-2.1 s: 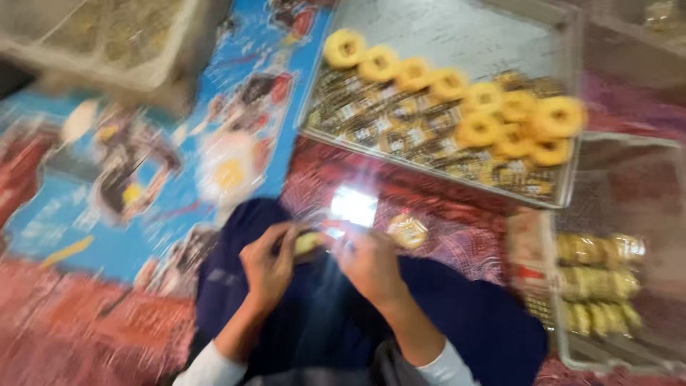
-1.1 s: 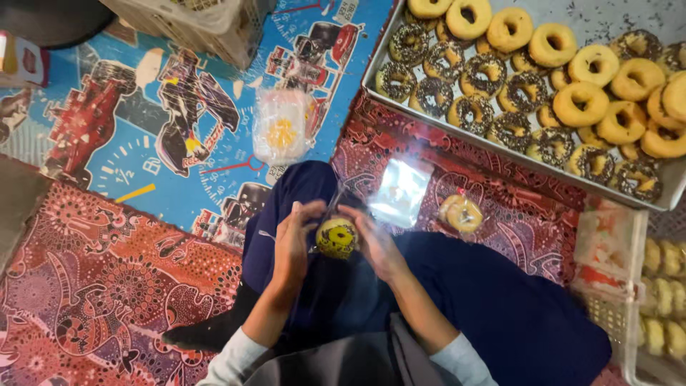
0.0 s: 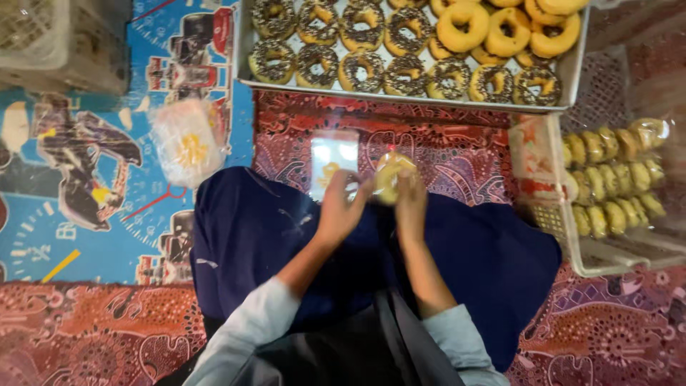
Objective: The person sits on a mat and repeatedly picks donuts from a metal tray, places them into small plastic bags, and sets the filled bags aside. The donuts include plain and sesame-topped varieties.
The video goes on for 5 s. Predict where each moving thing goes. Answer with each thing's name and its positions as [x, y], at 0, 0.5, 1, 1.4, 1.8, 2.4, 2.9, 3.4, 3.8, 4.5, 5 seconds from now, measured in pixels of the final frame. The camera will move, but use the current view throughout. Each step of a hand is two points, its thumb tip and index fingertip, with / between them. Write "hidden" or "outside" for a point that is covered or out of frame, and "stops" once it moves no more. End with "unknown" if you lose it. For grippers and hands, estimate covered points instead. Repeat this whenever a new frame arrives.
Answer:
bagged sprinkle donut: [390, 182] [401, 174] [646, 82] [634, 87] [619, 94] [619, 94] [619, 94] [619, 94] [619, 94] hidden hidden
bagged yellow donut: [398, 166] [408, 161] [633, 84] [621, 92] [607, 101] [607, 101] [607, 101] [607, 101] [607, 101] hidden hidden
yellow donut with sprinkles on one side: [463, 26] [463, 26] [463, 26] [463, 26] [463, 26] [463, 26] [488, 18] [407, 99] [378, 110] [282, 227] [275, 235]
clear bag with yellow logo: hidden hidden [341, 169] [343, 170] [423, 136] [442, 94] [370, 65] [384, 57] [372, 92] [270, 218] [262, 227]
left hand: [363, 187]/[355, 183] [397, 157]/[393, 158] [345, 149]/[337, 130] [335, 155]/[337, 149] [406, 151]/[414, 143] [426, 141]/[430, 120] [341, 42]/[358, 44] [322, 52]/[359, 19] [407, 151]/[384, 132] [255, 210]/[264, 205] [264, 218]/[265, 205]
right hand: [390, 180]/[392, 178] [405, 159]/[418, 155] [623, 78]/outside [571, 86]/[593, 75] [487, 127]/[497, 107] [435, 147]/[442, 112] [469, 27]/outside [415, 126]/[439, 86] [399, 139]/[406, 96] [285, 223]/[293, 223] [285, 191]/[267, 168]

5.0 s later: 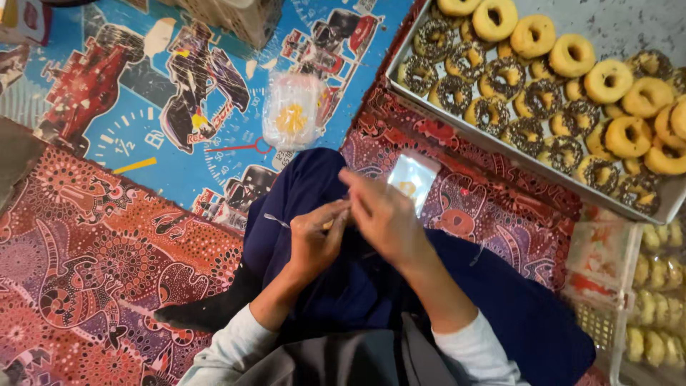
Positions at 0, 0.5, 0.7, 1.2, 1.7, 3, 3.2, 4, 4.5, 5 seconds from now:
yellow donut with sprinkles on one side: [328, 230] [313, 235] [313, 244] [317, 251] [320, 214] [462, 214] [442, 212] [448, 213] [454, 214] [454, 214]
clear bag with yellow logo: [337, 218] [318, 226] [317, 232] [320, 243] [321, 216] [462, 213] [443, 210] [451, 213] stops
clear bag with yellow logo: hidden hidden hidden hidden hidden hidden hidden [447, 211] [522, 233] [592, 78]
left hand: [338, 210]/[344, 200] [298, 194]/[316, 191] [305, 203]/[316, 207] [318, 218]/[321, 219] [320, 224]/[319, 225] [450, 215]/[457, 197] [451, 226]/[458, 212] [512, 230]/[525, 193] [506, 209]/[509, 203] [562, 77]/[579, 67]
right hand: [366, 195]/[362, 169] [350, 218]/[337, 211] [348, 218]/[336, 215] [350, 220]/[336, 217] [358, 220]/[358, 218] [458, 214]/[457, 203] [468, 219]/[467, 208] [521, 218]/[525, 209] [548, 222]/[546, 211] [591, 101]/[592, 88]

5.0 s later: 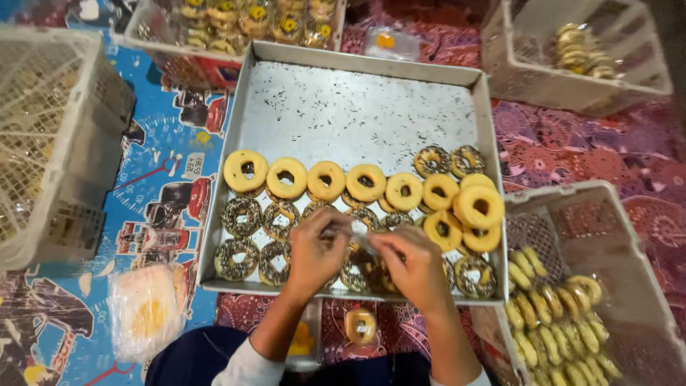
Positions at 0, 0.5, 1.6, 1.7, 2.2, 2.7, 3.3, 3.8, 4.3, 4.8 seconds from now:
yellow donut with sprinkles on one side: [480, 207] [480, 207] [480, 207] [480, 207] [472, 229] [329, 349] outside outside outside outside
clear bag with yellow logo: [361, 238] [377, 203] [417, 323] [400, 302] [323, 270] [320, 350] outside outside outside outside
left hand: [345, 234]/[353, 221] [354, 205]/[357, 197] [382, 314]/[383, 268] [389, 279]/[381, 261] [295, 251]/[321, 253] [277, 304]/[320, 277] outside outside outside outside
right hand: [376, 248]/[371, 237] [381, 217]/[372, 208] [397, 359]/[395, 326] [393, 343]/[389, 315] [450, 251]/[492, 221] [325, 381]/[348, 339] outside outside outside outside

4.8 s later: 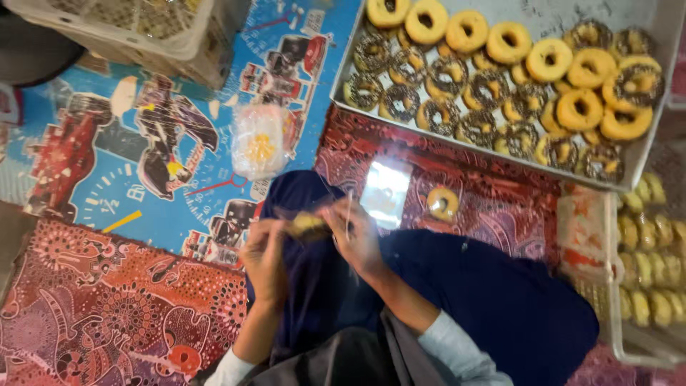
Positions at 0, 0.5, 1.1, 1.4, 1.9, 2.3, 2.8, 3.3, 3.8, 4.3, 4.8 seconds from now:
yellow donut with sprinkles on one side: [308, 224] [384, 225] [447, 203] stops
yellow donut with sprinkles on one side: [638, 85] [638, 85] [638, 85] [638, 85] [638, 85] [638, 85] [649, 100] [524, 175] [459, 199] [315, 257] [306, 249]
clear bag with yellow logo: [308, 224] [383, 225] [447, 203] stops
clear bag with yellow logo: hidden [390, 193] [395, 188] [410, 190] [496, 138] [523, 138] [486, 122] [511, 144] [456, 188] [321, 240] [310, 239]
left hand: [283, 222]/[287, 223] [368, 224]/[364, 221] [397, 188]/[397, 177] [407, 165]/[406, 145] [496, 166]/[488, 142] [512, 124]/[503, 101] [486, 97]/[489, 86] [488, 113]/[475, 92] [461, 247]/[473, 218] [309, 226]/[317, 220] [302, 229]/[307, 216]
right hand: [327, 210]/[324, 208] [396, 212]/[399, 202] [411, 180]/[424, 169] [438, 183]/[442, 173] [511, 189]/[525, 159] [523, 186]/[535, 159] [606, 118]/[659, 101] [519, 191]/[562, 162] [463, 224]/[475, 184] [326, 246]/[329, 241] [365, 212]/[363, 187]

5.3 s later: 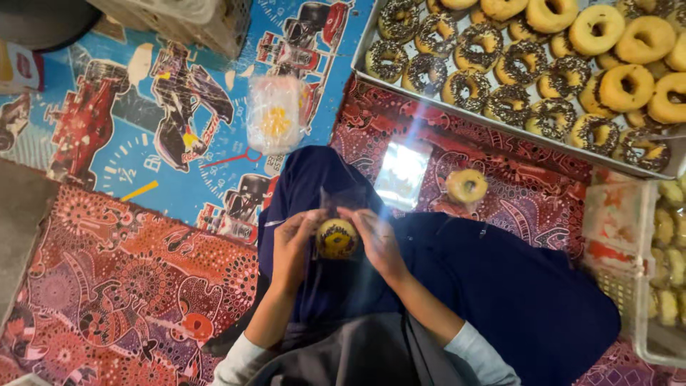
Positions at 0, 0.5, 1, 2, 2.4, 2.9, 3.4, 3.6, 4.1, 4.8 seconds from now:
yellow donut with sprinkles on one side: [466, 186] [466, 186] [483, 184] [531, 190] hidden hidden hidden hidden hidden hidden
yellow donut with sprinkles on one side: [337, 238] [344, 222] [472, 192] [522, 204] outside [684, 168] outside stops
clear bag with yellow logo: [466, 186] [466, 186] [483, 184] [531, 190] hidden hidden hidden hidden hidden hidden
clear bag with yellow logo: [337, 232] [343, 222] [471, 193] [517, 202] outside [683, 168] outside stops
clear bag with yellow logo: hidden hidden [399, 175] [399, 175] [399, 175] [396, 177] [489, 168] [430, 177] [429, 179] [503, 124]
left hand: [310, 215]/[322, 215] [327, 228]/[323, 237] [471, 178]/[456, 171] [528, 194]/[514, 172] [489, 174]/[483, 153] [407, 150]/[409, 145] [489, 186]/[494, 180] [460, 190]/[452, 159] [403, 159]/[405, 150] [510, 128]/[502, 109]
right hand: [353, 217]/[341, 210] [369, 225]/[371, 228] [495, 182]/[492, 185] [546, 205]/[557, 180] outside outside [561, 182]/[568, 163] [460, 185]/[460, 177] [442, 187]/[451, 165] [512, 177]/[512, 148]

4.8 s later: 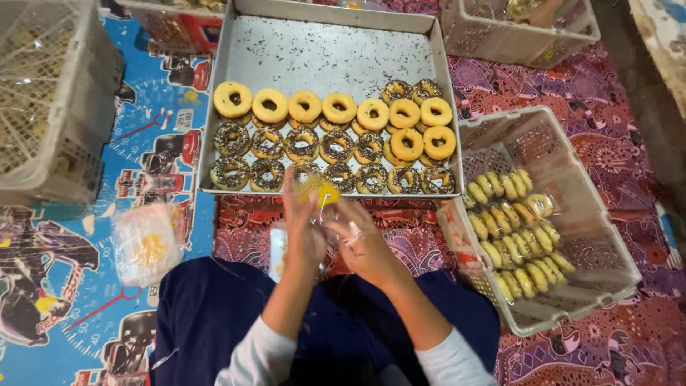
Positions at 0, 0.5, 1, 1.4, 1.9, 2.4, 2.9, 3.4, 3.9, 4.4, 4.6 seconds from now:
yellow donut with sprinkles on one side: [406, 144] [422, 145] [327, 206] [270, 247] [214, 333] [193, 314] [218, 333] [198, 310] [317, 275] [356, 238] [356, 238]
clear bag with yellow logo: [325, 196] [309, 170] [302, 183] [261, 242] [207, 320] [186, 306] [217, 325] [196, 310] [316, 274] [356, 238] [356, 238]
left hand: [320, 200]/[308, 188] [278, 160]/[301, 158] [267, 180]/[301, 152] [297, 291]/[281, 263] [208, 303]/[216, 293] [199, 314]/[198, 300] [201, 309]/[211, 305] [187, 329]/[191, 331] [300, 285]/[292, 277] [308, 259]/[308, 260] [303, 250]/[301, 245]
right hand: [342, 235]/[332, 213] [419, 157]/[411, 133] [325, 223]/[344, 187] [293, 260]/[286, 229] [216, 313]/[210, 304] [252, 305]/[247, 275] [244, 307]/[238, 296] [233, 302]/[230, 301] [325, 258]/[324, 253] [315, 257]/[314, 253] [317, 248]/[316, 245]

